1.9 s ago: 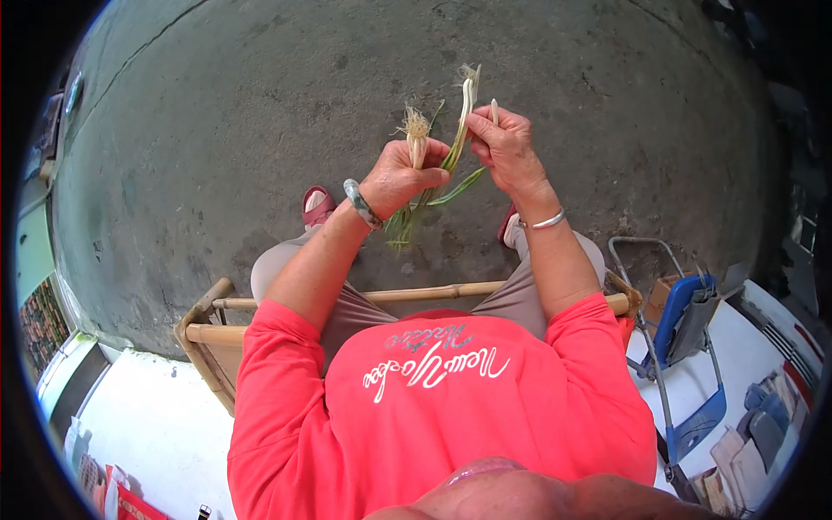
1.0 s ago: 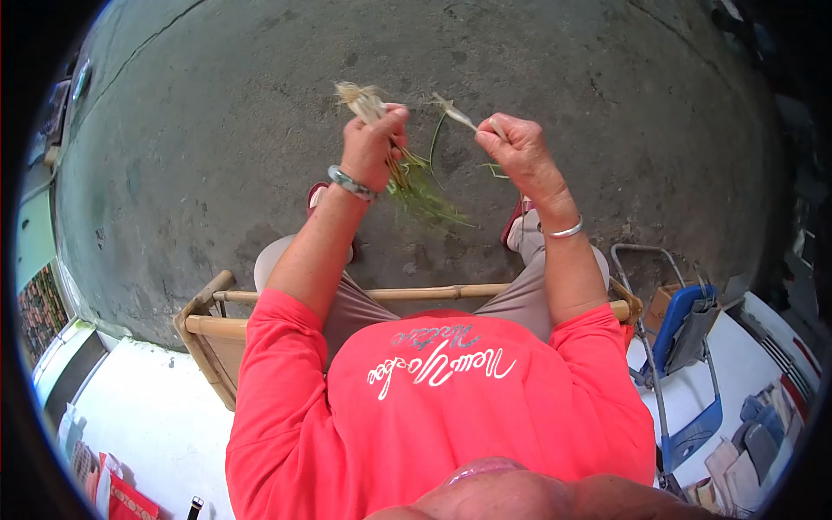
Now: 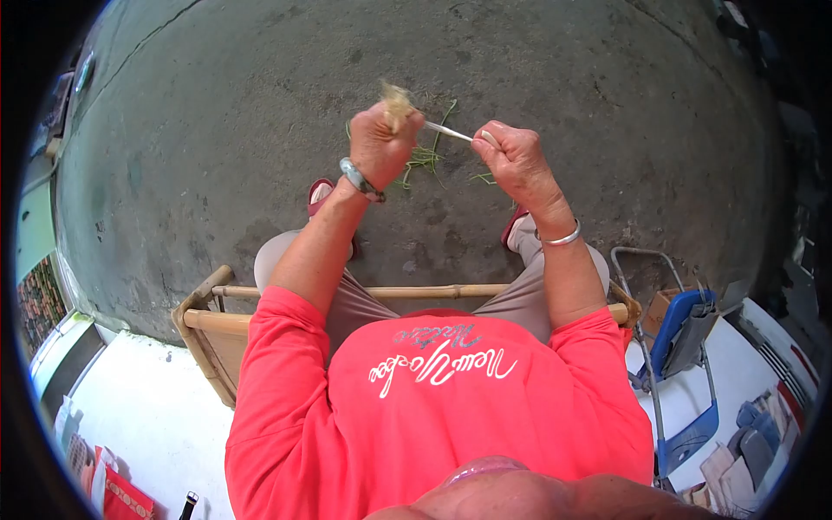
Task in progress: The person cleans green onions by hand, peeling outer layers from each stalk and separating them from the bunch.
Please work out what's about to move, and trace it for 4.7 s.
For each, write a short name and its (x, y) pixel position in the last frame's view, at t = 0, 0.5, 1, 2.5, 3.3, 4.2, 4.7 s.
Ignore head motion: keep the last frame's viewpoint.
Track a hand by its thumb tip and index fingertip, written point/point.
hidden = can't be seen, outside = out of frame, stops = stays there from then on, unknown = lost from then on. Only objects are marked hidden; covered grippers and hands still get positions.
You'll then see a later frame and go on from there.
bunch of green onions with roots: (391, 130) (415, 143) (424, 149) (415, 150) (414, 153) (417, 155) (426, 164)
small bunch of peeled green onions: (491, 143) (491, 146) (480, 157) (513, 146) (498, 152) (497, 154) (509, 144)
left hand: (417, 119)/(415, 125) (435, 141)/(442, 142) (446, 155)/(448, 159) (450, 146)/(452, 138) (447, 144)/(455, 128) (455, 154)/(459, 127) (462, 165)/(472, 136)
right hand: (477, 140)/(492, 150) (477, 142)/(490, 151) (464, 152)/(469, 156) (494, 119)/(490, 128) (467, 137)/(466, 141) (468, 138)/(468, 144) (484, 121)/(483, 126)

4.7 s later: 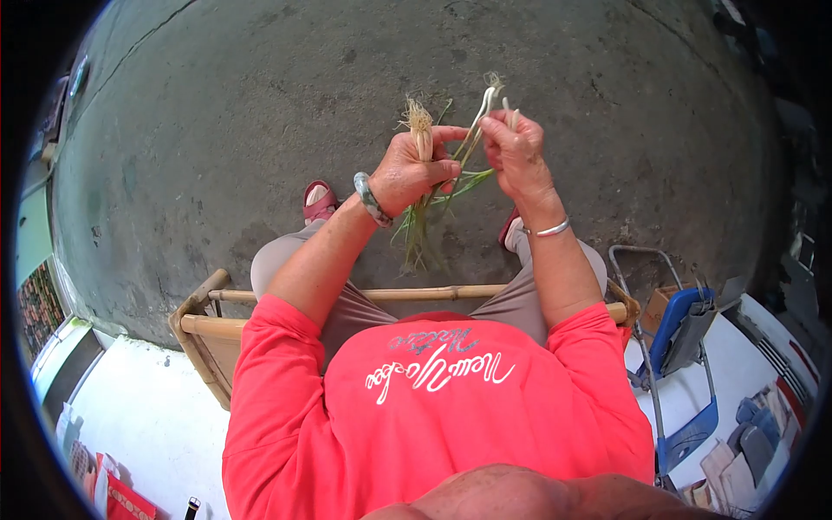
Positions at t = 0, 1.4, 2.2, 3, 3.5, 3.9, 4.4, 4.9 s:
bunch of green onions with roots: (422, 166) (426, 164) (416, 155) (409, 148) (372, 129) (413, 138) (387, 127) (409, 142)
small bunch of peeled green onions: (507, 146) (560, 137) (506, 152) (478, 163) (498, 154) (491, 163) (495, 154) (491, 161)
left hand: (460, 167)/(469, 138) (458, 172)/(464, 150) (450, 145)/(453, 145) (438, 130)/(444, 131) (404, 103)/(405, 93) (438, 155)/(438, 154) (411, 123)/(415, 126) (429, 143)/(435, 148)
right hand: (482, 122)/(481, 127) (549, 104)/(542, 113) (484, 127)/(483, 135) (455, 155)/(456, 166) (478, 152)/(481, 159) (475, 162)/(479, 165) (482, 154)/(487, 158) (482, 159)/(483, 158)

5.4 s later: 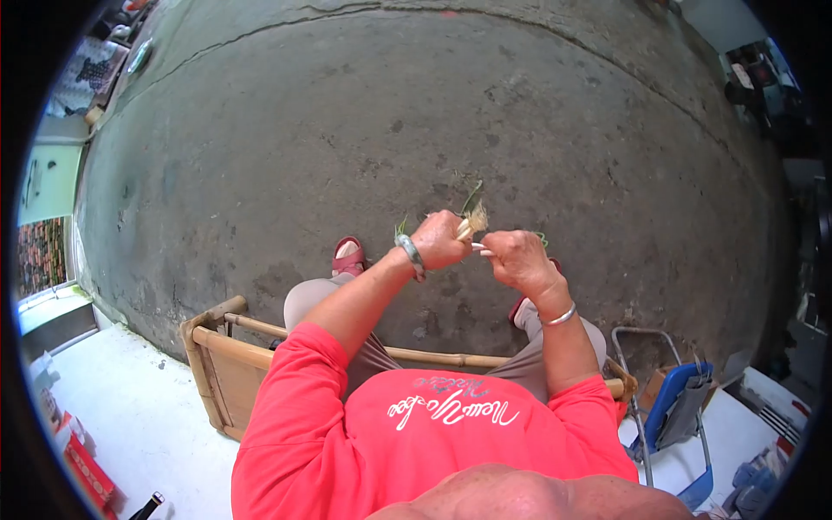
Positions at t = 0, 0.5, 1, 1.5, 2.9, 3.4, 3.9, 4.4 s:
bunch of green onions with roots: (462, 231) (443, 226) (447, 215) (454, 226) (413, 197) (479, 241) (474, 233) (453, 217)
small bunch of peeled green onions: (499, 252) (489, 247) (505, 237) (504, 241) (573, 233) (542, 232) (530, 228) (537, 225)
left hand: (465, 239)/(458, 242) (463, 216)/(466, 217) (472, 225)/(473, 233) (474, 242)/(472, 249) (441, 186)/(443, 179) (499, 247)/(512, 240) (501, 250)/(501, 248) (484, 224)/(486, 227)
right hand: (490, 249)/(493, 253) (487, 247)/(487, 248) (496, 233)/(498, 233) (498, 239)/(496, 237) (605, 191)/(591, 188) (563, 188)/(547, 191) (557, 188)/(543, 191) (562, 191)/(552, 193)

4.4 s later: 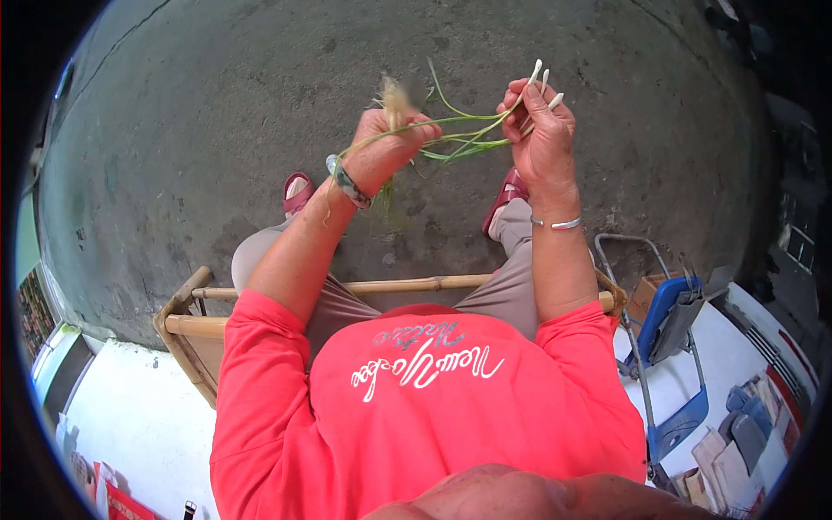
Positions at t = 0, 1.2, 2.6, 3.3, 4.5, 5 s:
bunch of green onions with roots: (394, 130) (411, 138) (401, 145) (387, 133) (397, 139) (397, 140)
small bunch of peeled green onions: (502, 127) (479, 131) (485, 142) (534, 128) (466, 143) (460, 141)
left hand: (434, 133)/(437, 137) (447, 144)/(448, 142) (442, 140)/(448, 118) (429, 130)/(435, 110) (434, 124)/(437, 122) (430, 128)/(433, 132)
right hand: (531, 85)/(518, 88) (485, 95)/(477, 97) (474, 116)/(473, 123) (518, 96)/(512, 98) (440, 134)/(449, 147) (433, 144)/(448, 154)

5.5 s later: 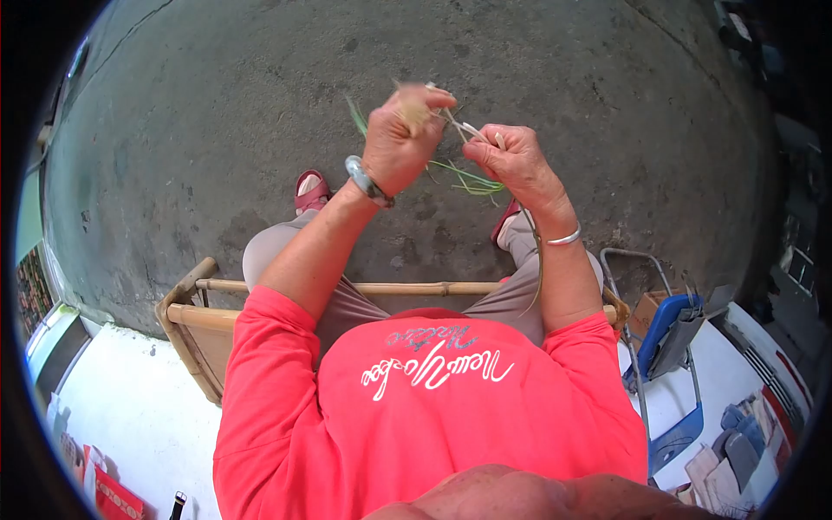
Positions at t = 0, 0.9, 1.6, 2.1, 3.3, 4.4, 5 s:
bunch of green onions with roots: (406, 123) (435, 147) (413, 135) (422, 145) (392, 122) (446, 149) (444, 152)
small bunch of peeled green onions: (491, 153) (487, 157) (503, 156) (490, 151) (500, 149) (543, 152) (532, 156)
left hand: (439, 110)/(444, 101) (463, 158)/(463, 156) (441, 138)/(440, 139) (456, 138)/(456, 137) (422, 99)/(422, 99) (472, 155)/(475, 146) (477, 162)/(476, 161)
right hand: (466, 147)/(483, 163) (471, 155)/(467, 156) (482, 146)/(481, 150) (471, 141)/(474, 148) (475, 138)/(480, 153) (581, 103)/(566, 109) (568, 104)/(550, 113)

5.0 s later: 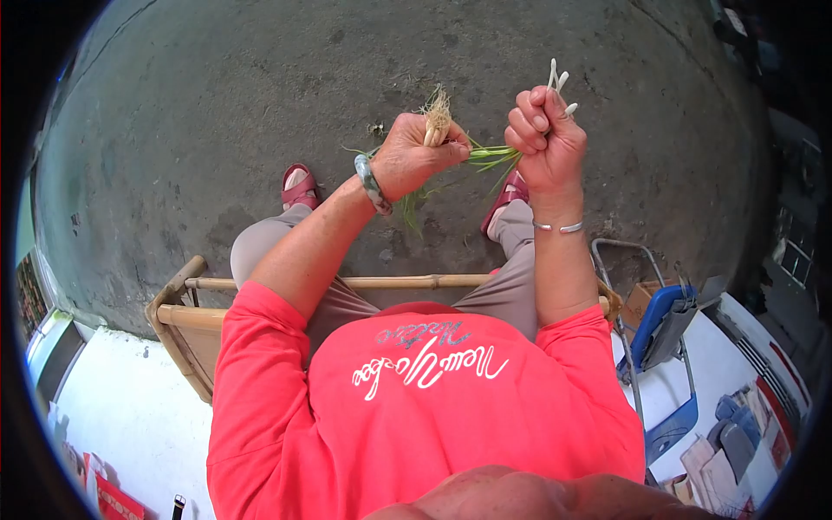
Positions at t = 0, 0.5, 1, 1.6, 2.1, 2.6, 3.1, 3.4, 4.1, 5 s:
bunch of green onions with roots: (430, 143) (363, 108) (441, 148) (349, 99) (422, 131) (369, 102) (414, 126) (375, 112) (384, 102) (370, 119)
small bunch of peeled green onions: (523, 146) (551, 137) (548, 136) (583, 143) (576, 152) (572, 153) (570, 155) (573, 151) (583, 152) (569, 147)
left hand: (465, 153)/(464, 152) (395, 86)/(396, 92) (467, 162)/(474, 155) (373, 86)/(377, 74) (439, 134)/(442, 134) (394, 89)/(402, 88) (434, 134)/(435, 136) (402, 94)/(404, 101) (391, 95)/(398, 70) (387, 90)/(392, 92)
right hand: (560, 92)/(541, 102) (612, 93)/(599, 101) (613, 95)/(602, 101) (650, 115)/(643, 119) (647, 118)/(638, 125) (647, 119)/(637, 124) (642, 117)/(636, 125) (646, 117)/(637, 122) (659, 125)/(655, 133) (640, 112)/(631, 119)

